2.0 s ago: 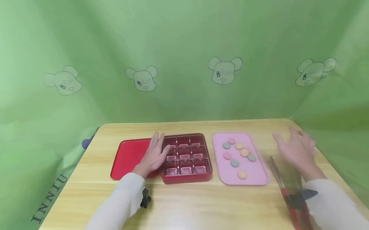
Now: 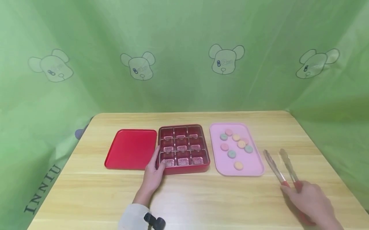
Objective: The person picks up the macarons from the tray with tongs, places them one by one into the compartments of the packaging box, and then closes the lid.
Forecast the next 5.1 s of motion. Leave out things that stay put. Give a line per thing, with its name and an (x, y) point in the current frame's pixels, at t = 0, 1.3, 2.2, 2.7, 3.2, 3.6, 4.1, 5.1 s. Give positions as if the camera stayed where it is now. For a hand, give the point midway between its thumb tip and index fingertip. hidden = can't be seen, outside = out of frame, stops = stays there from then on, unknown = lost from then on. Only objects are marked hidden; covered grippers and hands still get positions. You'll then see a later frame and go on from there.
metal tongs with red handles: (291, 183) (280, 179) (276, 179) (275, 172) (254, 162) (236, 158) (227, 163) (221, 165)
right hand: (295, 187) (285, 185) (281, 183) (281, 176) (261, 164) (243, 161) (234, 164) (227, 166)

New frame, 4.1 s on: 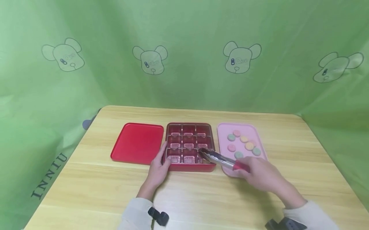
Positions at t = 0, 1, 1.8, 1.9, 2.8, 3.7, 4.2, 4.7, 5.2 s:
metal tongs with red handles: (235, 165) (229, 167) (271, 169) (274, 171) (268, 178) (268, 176) (260, 166) (239, 162) (218, 165)
green macaron: (239, 155) (239, 155) (239, 155) (239, 155) (241, 155) hidden hidden hidden (194, 150)
right hand: (243, 166) (235, 169) (274, 170) (277, 172) (273, 182) (272, 179) (264, 169) (245, 167) (225, 171)

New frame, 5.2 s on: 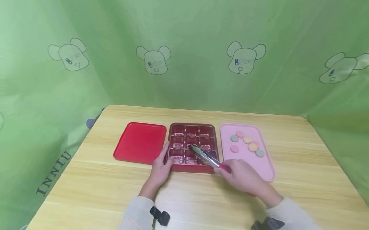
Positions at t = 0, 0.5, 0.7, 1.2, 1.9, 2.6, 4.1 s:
metal tongs with red handles: (221, 166) (218, 168) (218, 168) (226, 168) (243, 166) (278, 171) (286, 179)
green macaron: (197, 151) (191, 161) stops
right hand: (228, 172) (224, 174) (225, 174) (231, 173) (249, 171) (282, 172) (290, 180)

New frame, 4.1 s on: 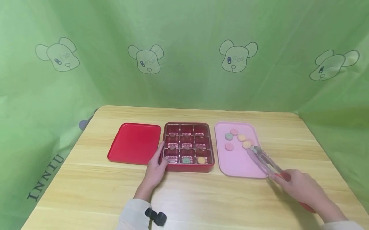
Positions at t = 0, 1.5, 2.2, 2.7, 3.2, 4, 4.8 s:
metal tongs with red handles: (279, 175) (266, 167) (236, 160) (210, 160) (194, 163) (191, 163) (198, 161)
green macaron: (257, 151) hidden hidden (190, 143) (174, 148) hidden (173, 160)
right hand: (283, 176) (270, 171) (242, 165) (216, 165) (200, 168) (197, 168) (202, 165)

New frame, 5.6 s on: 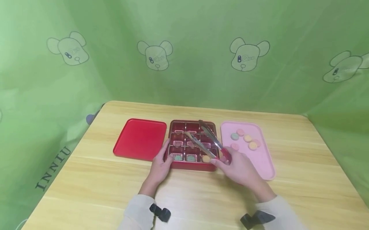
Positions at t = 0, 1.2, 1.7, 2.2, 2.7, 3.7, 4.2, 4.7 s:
metal tongs with red handles: (220, 155) (259, 166) (260, 168) (259, 168) (259, 168) (245, 152) (231, 151) (233, 153)
pink macaron: (234, 147) hidden hidden (236, 148) hidden hidden (209, 143) (207, 146)
right hand: (224, 159) (262, 168) (263, 171) (261, 170) (261, 171) (248, 156) (237, 157) (237, 158)

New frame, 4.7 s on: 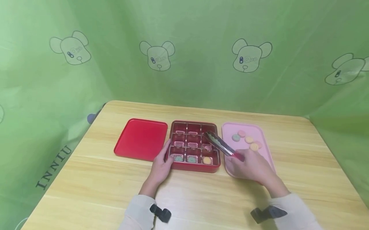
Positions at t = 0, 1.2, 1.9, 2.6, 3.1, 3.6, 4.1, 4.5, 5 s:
metal tongs with red handles: (234, 155) (259, 159) (277, 166) (276, 168) (275, 169) (275, 169) (271, 164) (259, 156) (235, 149)
right hand: (238, 160) (262, 161) (279, 167) (281, 167) (279, 169) (276, 170) (273, 166) (262, 160) (238, 153)

